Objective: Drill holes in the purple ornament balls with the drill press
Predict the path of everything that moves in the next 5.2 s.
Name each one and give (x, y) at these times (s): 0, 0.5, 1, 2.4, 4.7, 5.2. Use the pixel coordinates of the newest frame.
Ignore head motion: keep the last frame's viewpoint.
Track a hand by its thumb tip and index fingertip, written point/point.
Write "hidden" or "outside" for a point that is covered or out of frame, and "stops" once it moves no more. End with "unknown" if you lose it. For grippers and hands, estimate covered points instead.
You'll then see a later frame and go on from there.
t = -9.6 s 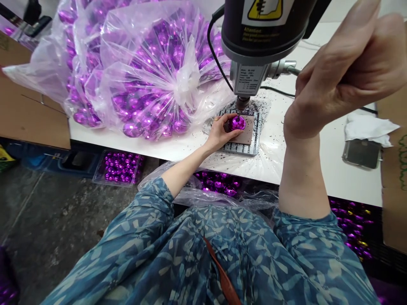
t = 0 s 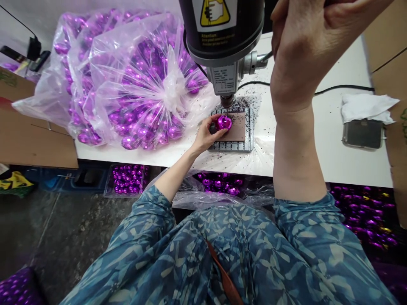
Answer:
purple ornament ball: (225, 123) (229, 122) (230, 122) (221, 168) hidden hidden
left hand: (226, 130)/(221, 115) (234, 130)/(227, 114) (235, 131)/(228, 113) (217, 151)/(210, 135) (227, 121)/(219, 112) (235, 129)/(226, 115)

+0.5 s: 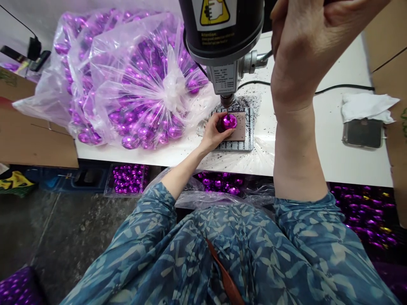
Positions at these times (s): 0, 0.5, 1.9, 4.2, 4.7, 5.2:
purple ornament ball: (230, 122) (230, 122) (222, 167) hidden hidden hidden
purple ornament ball: hidden hidden hidden (224, 116) (230, 122) (231, 122)
left hand: (234, 130)/(227, 114) (235, 130)/(228, 113) (217, 150)/(210, 135) (227, 120)/(219, 111) (235, 129)/(226, 115) (236, 129)/(228, 115)

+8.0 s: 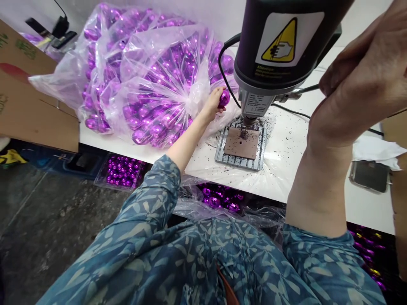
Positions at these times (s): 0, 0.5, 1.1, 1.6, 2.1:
purple ornament ball: (223, 97) (219, 133) (236, 131) (242, 138) (242, 139)
drill press feed lever: hidden hidden (310, 92) (310, 95) (305, 104)
left hand: (219, 90)/(225, 94) (220, 122)/(220, 122) (239, 133)/(227, 125) (246, 148)/(238, 133) (248, 148)/(239, 134)

